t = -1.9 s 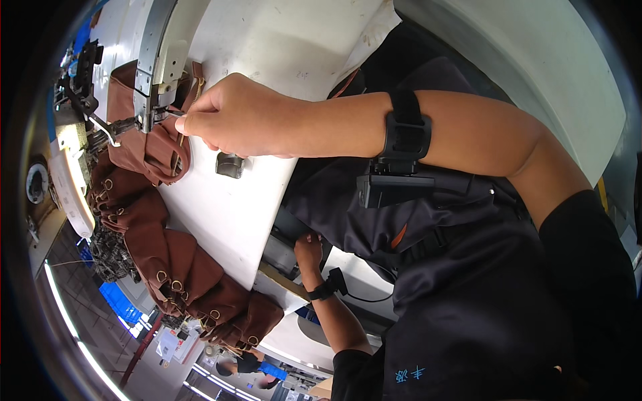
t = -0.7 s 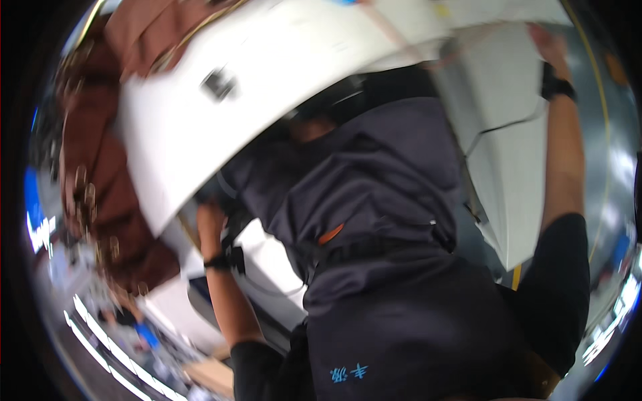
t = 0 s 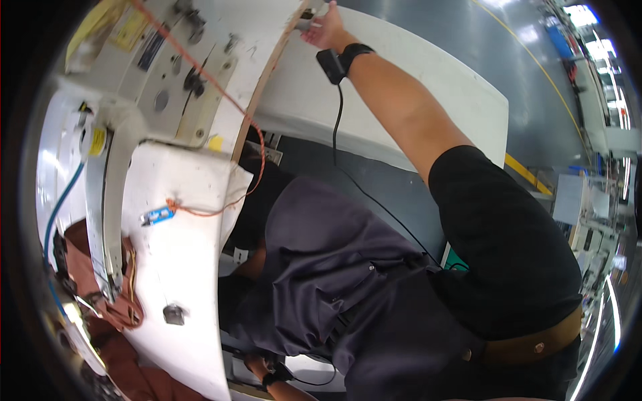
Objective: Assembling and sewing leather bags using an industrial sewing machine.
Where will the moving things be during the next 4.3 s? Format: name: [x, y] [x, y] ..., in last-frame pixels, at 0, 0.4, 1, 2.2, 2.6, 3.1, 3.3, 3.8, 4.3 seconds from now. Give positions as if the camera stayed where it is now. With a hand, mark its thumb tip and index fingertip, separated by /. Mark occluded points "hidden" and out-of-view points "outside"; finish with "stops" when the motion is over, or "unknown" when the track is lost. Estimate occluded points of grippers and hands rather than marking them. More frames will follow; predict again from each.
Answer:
left hand: [255, 354]/[253, 356] [247, 349]/[246, 348] [254, 346]/[253, 346] [250, 347]/[253, 349] [245, 349]/[251, 351] [249, 348]/[255, 351] [254, 350]/[259, 355] [259, 350]/[267, 355] [264, 357]/[267, 360]
right hand: [327, 4]/[303, 19] [335, 11]/[316, 25] [293, 60]/[288, 52] [323, 16]/[320, 10] [320, 13]/[313, 15] [318, 10]/[321, 17] [312, 9]/[310, 7] [322, 8]/[324, 7] [311, 18]/[311, 17]

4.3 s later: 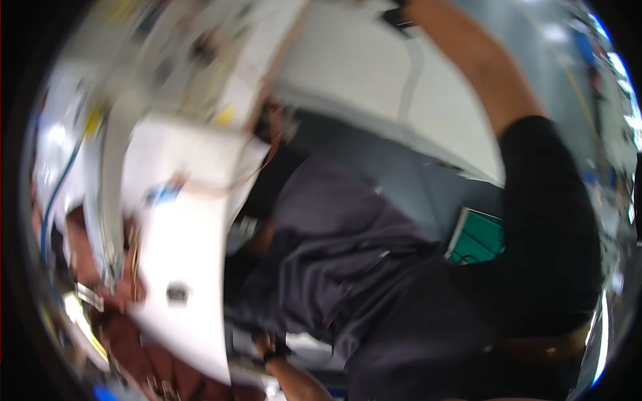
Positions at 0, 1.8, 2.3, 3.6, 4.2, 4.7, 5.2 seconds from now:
thin metal tweezers: hidden hidden hidden [160, 270] [147, 275] [153, 269] [154, 268]
left hand: [265, 329]/[268, 333] [258, 317]/[258, 315] [255, 340]/[253, 338] [192, 331]/[190, 329] stops
right hand: outside outside [272, 119]/[281, 119] [132, 271]/[137, 273] [122, 270]/[124, 278] [123, 268]/[128, 274] [144, 273]/[141, 277]

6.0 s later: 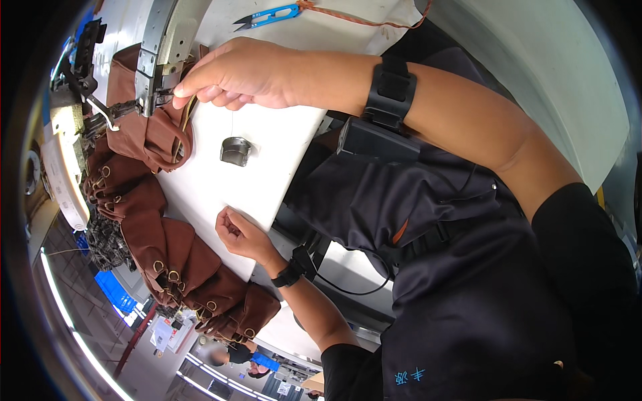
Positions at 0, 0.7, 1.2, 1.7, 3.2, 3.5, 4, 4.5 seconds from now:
thin metal tweezers: [215, 96] hidden hidden hidden hidden hidden hidden [229, 115]
right hand: [179, 96]/[180, 109] [242, 47]/[244, 46] [341, 37]/[334, 25] [331, 53]/[324, 41] [340, 57]/[332, 48] [341, 58]/[333, 49] [377, 49]/[365, 40] [214, 117]/[218, 129]

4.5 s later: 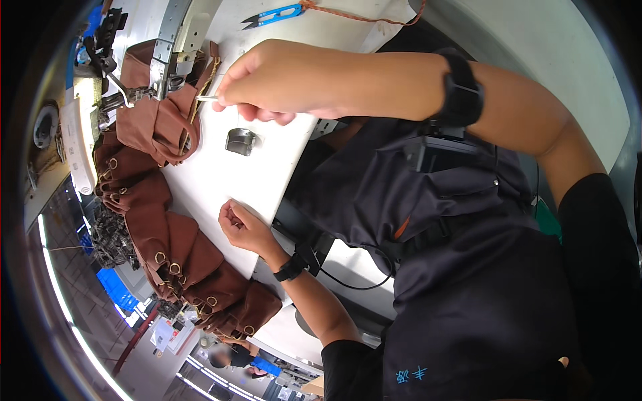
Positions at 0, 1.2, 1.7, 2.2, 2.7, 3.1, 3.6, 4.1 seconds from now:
thin metal tweezers: [236, 102] [214, 90] [214, 87] [223, 89] [220, 90] [229, 93] [231, 96] [242, 129]
left hand: [232, 205]/[231, 203] [232, 206]/[232, 205] [232, 206]/[232, 204] [232, 206]/[232, 204] [232, 206]/[232, 204] [232, 206]/[232, 204] [233, 205]/[233, 204] [223, 200]/[226, 189]
right hand: [221, 103]/[225, 116] [190, 88]/[193, 89] [186, 86]/[186, 91] [192, 89]/[193, 96] [189, 87]/[190, 96] [199, 82]/[199, 97] [207, 86]/[205, 103] [229, 129]/[232, 145]

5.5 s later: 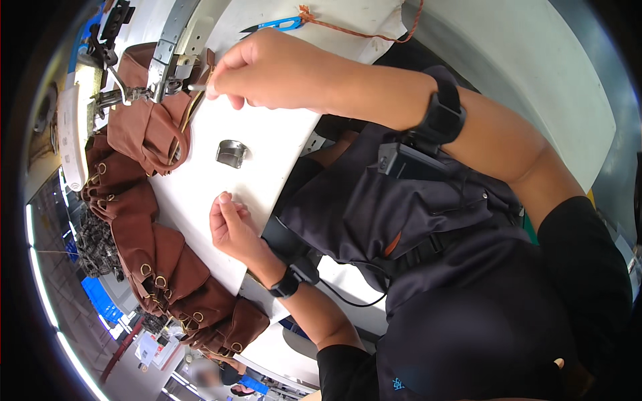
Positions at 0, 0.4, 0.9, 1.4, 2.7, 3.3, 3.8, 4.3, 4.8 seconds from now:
thin metal tweezers: [223, 89] [216, 89] [218, 95] [219, 92] [206, 82] [205, 85] stops
right hand: [221, 95]/[219, 105] [201, 93]/[200, 101] [187, 92]/[187, 103] [186, 90]/[188, 99] [198, 87]/[200, 90] [203, 87]/[203, 94] [204, 88]/[202, 96] [202, 87]/[202, 95] [198, 86]/[197, 96]

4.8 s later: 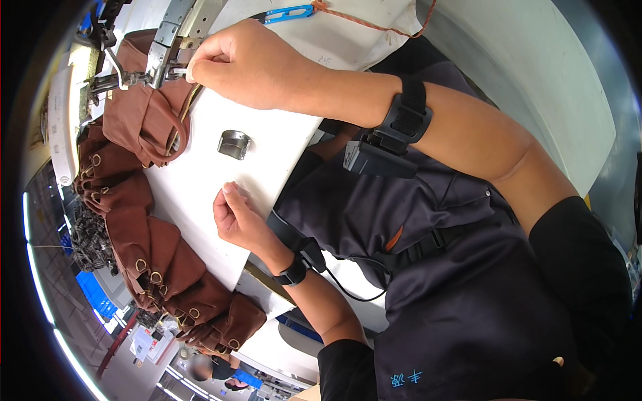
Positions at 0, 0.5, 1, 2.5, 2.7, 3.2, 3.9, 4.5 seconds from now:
thin metal tweezers: [204, 70] [211, 73] [211, 69] [208, 81] [209, 85] [219, 133] [248, 178] [228, 75]
left hand: [224, 186]/[234, 185] [225, 186]/[234, 183] [226, 185]/[229, 179] [225, 187]/[228, 181] [225, 186]/[229, 181] [211, 192]/[213, 179] [221, 187]/[229, 182] [223, 188]/[229, 182]
right hand: [201, 72]/[199, 83] [212, 78]/[214, 88] [207, 75]/[213, 84] [190, 79]/[187, 93] [193, 81]/[191, 97] [215, 140]/[224, 137] [245, 179]/[258, 174] [218, 81]/[222, 87]

